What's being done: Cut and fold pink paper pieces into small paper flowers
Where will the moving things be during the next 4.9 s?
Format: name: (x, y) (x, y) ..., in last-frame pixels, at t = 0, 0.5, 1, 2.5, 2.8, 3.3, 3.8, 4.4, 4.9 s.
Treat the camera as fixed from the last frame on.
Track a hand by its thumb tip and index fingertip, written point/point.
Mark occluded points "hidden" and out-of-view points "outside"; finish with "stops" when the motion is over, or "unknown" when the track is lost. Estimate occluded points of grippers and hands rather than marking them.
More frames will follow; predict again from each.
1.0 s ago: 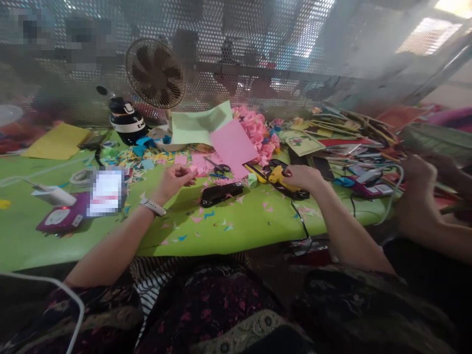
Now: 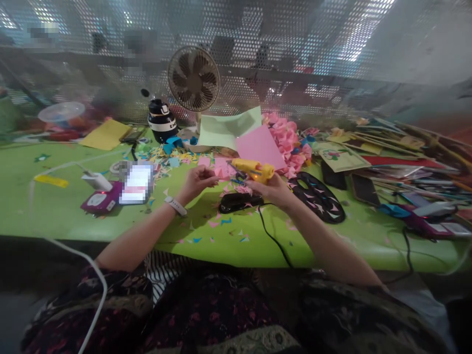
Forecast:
yellow hot glue gun: (254, 170) (247, 179) (246, 180) (246, 182) (294, 160) (311, 198) (310, 199) stops
small pink paper flower: (217, 176) (220, 175) (221, 175) (220, 175) (216, 174) (215, 173) (201, 158) (200, 159) (202, 162)
left hand: (222, 178)/(214, 179) (222, 178)/(214, 178) (223, 178)/(216, 177) (223, 179)/(215, 178) (221, 177)/(213, 178) (220, 174)/(212, 175) (203, 159)/(198, 161) (203, 161)/(198, 163) (206, 163)/(200, 166)
right hand: (245, 183)/(246, 179) (238, 190)/(234, 183) (238, 191)/(235, 184) (238, 193)/(238, 190) (276, 170)/(280, 169) (302, 206)/(313, 196) (255, 180)/(254, 183) (217, 184)/(214, 185) (217, 183)/(215, 185)

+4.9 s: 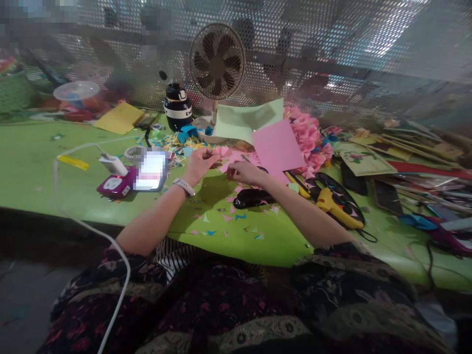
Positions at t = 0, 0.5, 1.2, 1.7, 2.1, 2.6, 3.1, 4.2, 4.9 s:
small pink paper flower: (219, 153) (229, 161) (236, 162) (237, 161) stops
pink paper petal: (226, 168) (237, 164) hidden hidden hidden hidden hidden hidden hidden
left hand: (223, 155)/(216, 157) (232, 167)/(227, 164) (236, 171)/(233, 167) (236, 172)/(234, 166) (235, 170)/(233, 165) (237, 174)/(235, 167) (236, 172)/(233, 165) (235, 166)/(229, 161) (237, 170)/(231, 163)
right hand: (231, 177)/(229, 178) (238, 173)/(236, 173) (238, 174)/(246, 169) (240, 172)/(245, 166) (239, 172)/(245, 166) (239, 174)/(244, 168) (240, 173)/(243, 167) (238, 169)/(239, 165) (241, 168)/(240, 167)

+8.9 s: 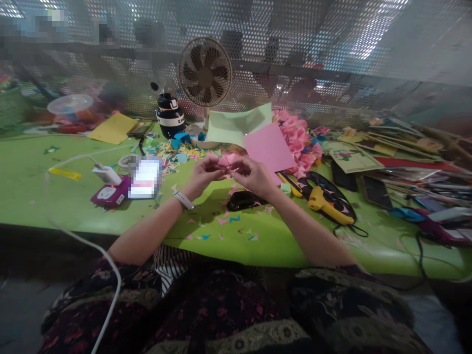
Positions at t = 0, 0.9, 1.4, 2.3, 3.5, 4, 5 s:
left hand: (227, 172)/(221, 165) (228, 172)/(220, 166) (228, 168)/(220, 167) (232, 174)/(228, 174) stops
right hand: (230, 174)/(230, 169) (231, 172)/(229, 173) (231, 170)/(231, 171) (234, 166)/(236, 166) stops

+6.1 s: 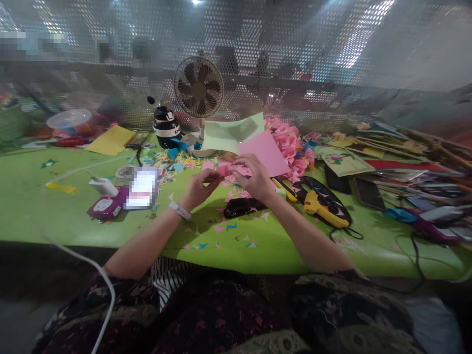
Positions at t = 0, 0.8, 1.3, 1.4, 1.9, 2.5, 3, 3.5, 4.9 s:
left hand: (224, 179)/(220, 179) (221, 179)/(225, 170) (225, 180)/(223, 172) (224, 179)/(221, 175) (219, 174)/(216, 173) (217, 172)/(213, 164) (222, 176)/(215, 183) (222, 182)/(215, 187) (221, 179)/(220, 170)
right hand: (233, 171)/(231, 168) (229, 174)/(227, 172) (230, 173)/(226, 172) (231, 172)/(227, 171) (234, 170)/(231, 168) (232, 171)/(231, 169) (228, 176)/(224, 172) (227, 178)/(224, 179) (227, 175)/(226, 176)

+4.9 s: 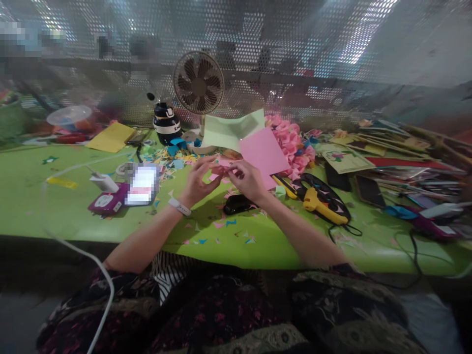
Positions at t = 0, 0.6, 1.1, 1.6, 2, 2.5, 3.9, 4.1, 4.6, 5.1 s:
small pink paper flower: (222, 171) (222, 172) (221, 173) (221, 173) (221, 173) (222, 171) (224, 168) (225, 169) (223, 171) (213, 168)
right hand: (227, 172)/(226, 173) (226, 173)/(225, 174) (226, 174)/(224, 175) (226, 175)/(224, 176) (226, 175)/(224, 177) (228, 171)/(226, 173) (232, 171)/(231, 166) (232, 172)/(231, 171) (228, 172)/(231, 175) (264, 172)/(262, 173)

